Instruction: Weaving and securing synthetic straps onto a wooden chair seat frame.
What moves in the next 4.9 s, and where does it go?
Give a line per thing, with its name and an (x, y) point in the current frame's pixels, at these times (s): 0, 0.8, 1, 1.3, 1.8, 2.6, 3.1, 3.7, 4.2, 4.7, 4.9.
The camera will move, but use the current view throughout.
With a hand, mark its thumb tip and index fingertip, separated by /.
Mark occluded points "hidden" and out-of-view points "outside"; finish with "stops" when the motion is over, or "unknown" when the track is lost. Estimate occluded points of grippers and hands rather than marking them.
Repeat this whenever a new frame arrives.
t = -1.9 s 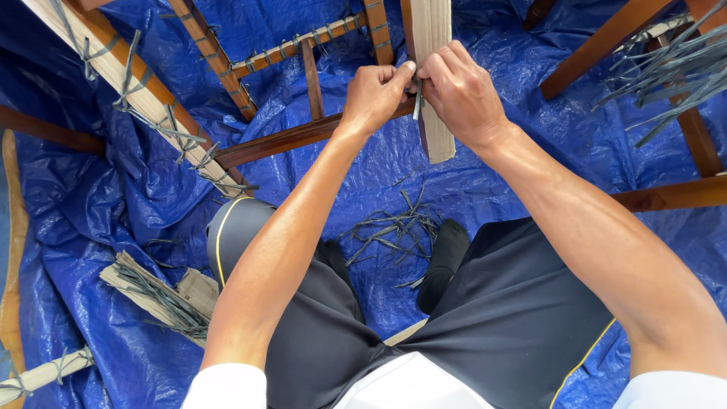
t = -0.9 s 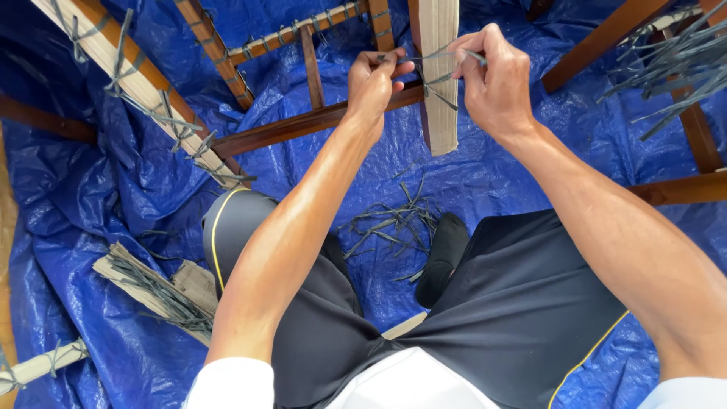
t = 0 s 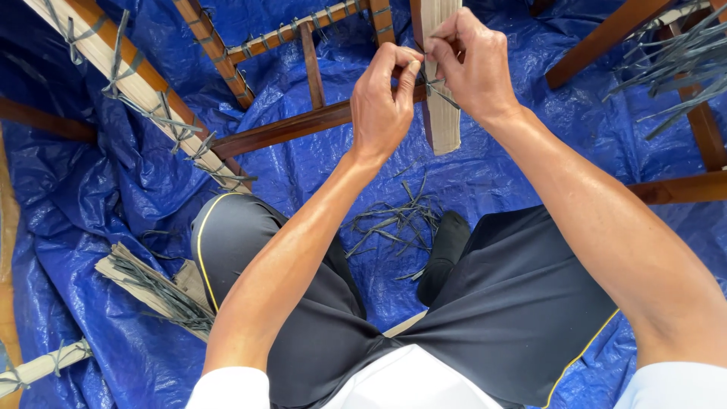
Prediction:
grey synthetic strap: (426, 59) (422, 62) (423, 62) (430, 57) (432, 52) (435, 50) (452, 62) stops
grey synthetic strap: hidden hidden hidden hidden hidden hidden hidden (408, 213) (497, 167) (608, 94) (617, 40)
left hand: (416, 58)/(410, 61) (425, 62)/(428, 46) (425, 60)/(421, 50) (422, 57)/(416, 52) (428, 44)/(425, 57) (405, 42)/(404, 46) (429, 159)/(418, 161) (394, 226)/(399, 216) (475, 177)/(488, 173) (383, 53)/(388, 48) (373, 27)/(375, 19)
right hand: (436, 33)/(444, 38) (428, 59)/(433, 53) (431, 61)/(433, 56) (440, 53)/(437, 48) (435, 53)/(445, 55) (463, 62)/(470, 61) unknown

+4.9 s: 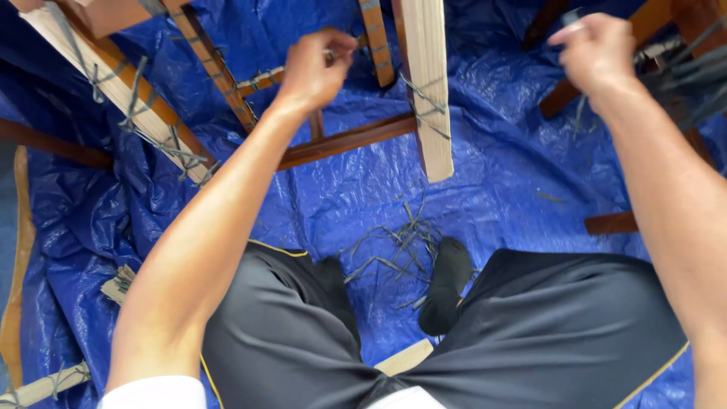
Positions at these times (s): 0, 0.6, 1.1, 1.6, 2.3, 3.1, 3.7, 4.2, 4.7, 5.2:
grey synthetic strap: (577, 68) (443, 42) (409, 41) (407, 43) (404, 72) (412, 75) (423, 52) (428, 46) (395, 49) (399, 42)
left hand: (349, 58)/(351, 51) (376, 53)/(382, 62) (364, 69)/(354, 79) (393, 86)/(383, 92) (416, 67)/(407, 68) (399, 57)/(391, 68) (384, 47)/(381, 56) (366, 48)/(358, 56) (393, 65)/(379, 62) (387, 28)/(385, 23)
right hand: (581, 25)/(563, 33) (456, 28)/(448, 25) (442, 56)/(426, 42) (428, 43)/(432, 44) (409, 72)/(400, 61) (410, 68)/(403, 61) (423, 60)/(428, 58) (430, 43)/(433, 46) (401, 38)/(407, 34) (406, 46)/(409, 45)

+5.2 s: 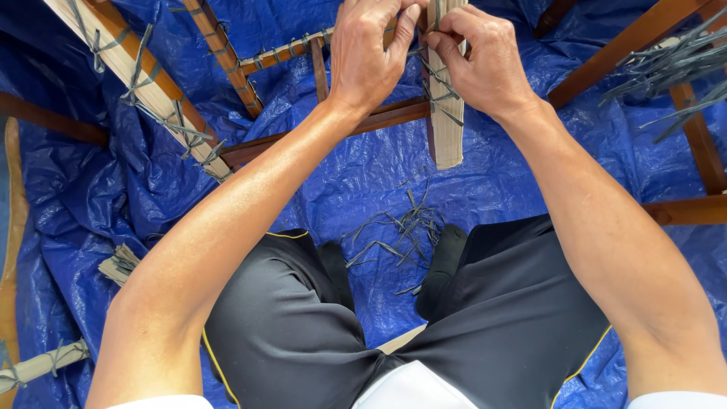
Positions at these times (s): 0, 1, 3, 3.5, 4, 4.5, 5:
grey synthetic strap: (427, 32) (421, 46) hidden (411, 56) stops
grey synthetic strap: hidden hidden (423, 201) (474, 165) (499, 48) (465, 3) (469, 6)
left hand: (421, 16)/(419, 11) (431, 28)/(423, 36) unknown
right hand: (436, 37)/(439, 36) (442, 33)/(449, 27) (424, 203)/(429, 196) (478, 161)/(474, 160) (519, 49)/(519, 51) (457, 2)/(453, 3) outside

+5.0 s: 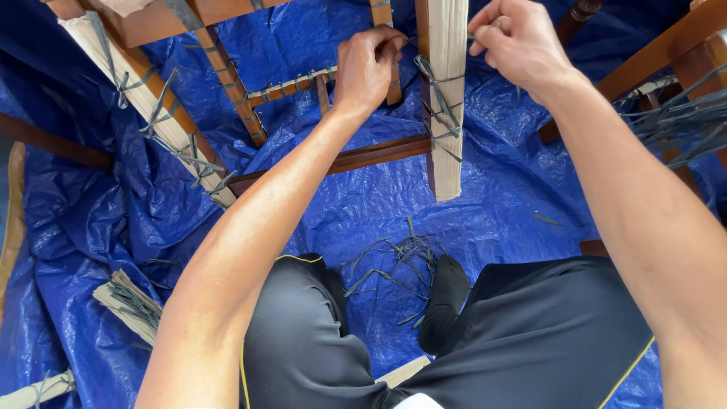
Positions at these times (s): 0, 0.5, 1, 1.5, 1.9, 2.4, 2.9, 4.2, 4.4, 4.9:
grey synthetic strap: (468, 39) (474, 39) (426, 42) (422, 27) (422, 46) (428, 38) (438, 34) (434, 30) (435, 31) (421, 24)
left hand: (396, 40)/(404, 41) (390, 38)/(383, 47) (419, 67)/(410, 66) (415, 18)/(411, 21) (418, 38)/(416, 30) (415, 23)/(419, 41) (375, 15)/(374, 22) (376, 21)/(374, 27) (376, 22)/(374, 28) (413, 28)/(406, 31)
right hand: (477, 30)/(470, 26) (463, 43)/(455, 33) (432, 26)/(430, 17) (420, 36)/(424, 30) (426, 42)/(430, 40) (442, 39)/(443, 42) (477, 23)/(484, 34) (445, 38)/(445, 29) (445, 24)/(451, 28) (423, 22)/(435, 20)

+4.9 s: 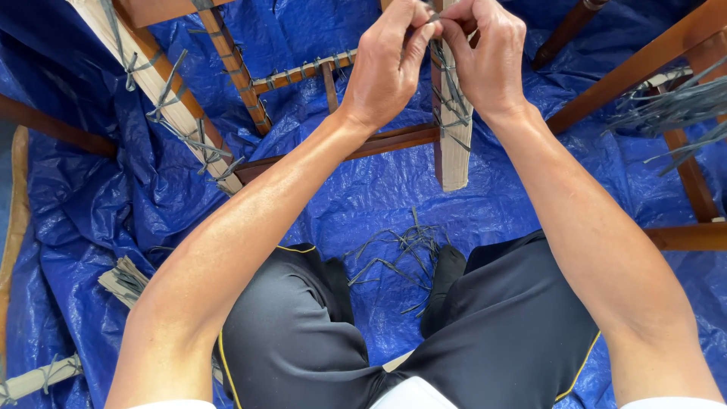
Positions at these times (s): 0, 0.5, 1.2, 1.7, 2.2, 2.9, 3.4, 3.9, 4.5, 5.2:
grey synthetic strap: (437, 18) (446, 16) (454, 11) (466, 25) (458, 20) (459, 27) (445, 24) hidden hidden hidden
grey synthetic strap: hidden hidden hidden hidden hidden hidden hidden hidden (382, 227) (488, 196)
left hand: (430, 22)/(422, 25) (447, 15)/(442, 2) (446, 26)/(441, 14) (442, 19)/(438, 11) (441, 34)/(427, 32) (445, 31)/(434, 31) (425, 30)/(417, 30) (421, 85)/(412, 77) (371, 242)/(376, 234) (486, 207)/(485, 206)
right hand: (440, 16)/(452, 14) (454, 15)/(454, 14) (459, 5)/(454, 11) (448, 26)/(449, 14) (452, 23)/(450, 24) (450, 18)/(445, 29) (469, 5)/(471, 13) unknown

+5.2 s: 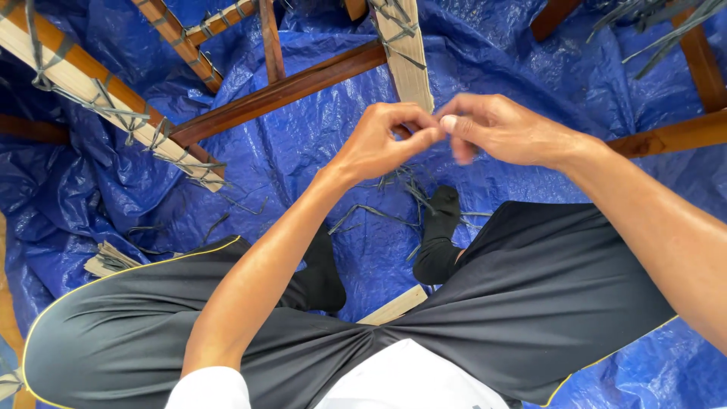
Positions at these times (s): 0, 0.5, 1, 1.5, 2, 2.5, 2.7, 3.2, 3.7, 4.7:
grey synthetic strap: (438, 127) (511, 35) (426, 65) (435, 57) (420, 66) (414, 87) (405, 92) (393, 99) (391, 101) (406, 76)
left hand: (437, 140)/(439, 139) (373, 103)/(372, 93) (389, 89)/(390, 88) (371, 86)/(380, 94) (368, 90)/(372, 103) (391, 110)/(387, 118) (398, 117)/(393, 122) (390, 104)/(387, 112) (389, 83)/(387, 87) (360, 85)/(365, 88)
right hand: (447, 125)/(438, 116) (513, 42)/(503, 49) (416, 63)/(413, 70) (464, 66)/(463, 74) (433, 71)/(437, 69) (415, 91)/(416, 80) (406, 89)/(404, 78) (391, 101)/(387, 89) (400, 100)/(400, 95) (439, 68)/(444, 71)

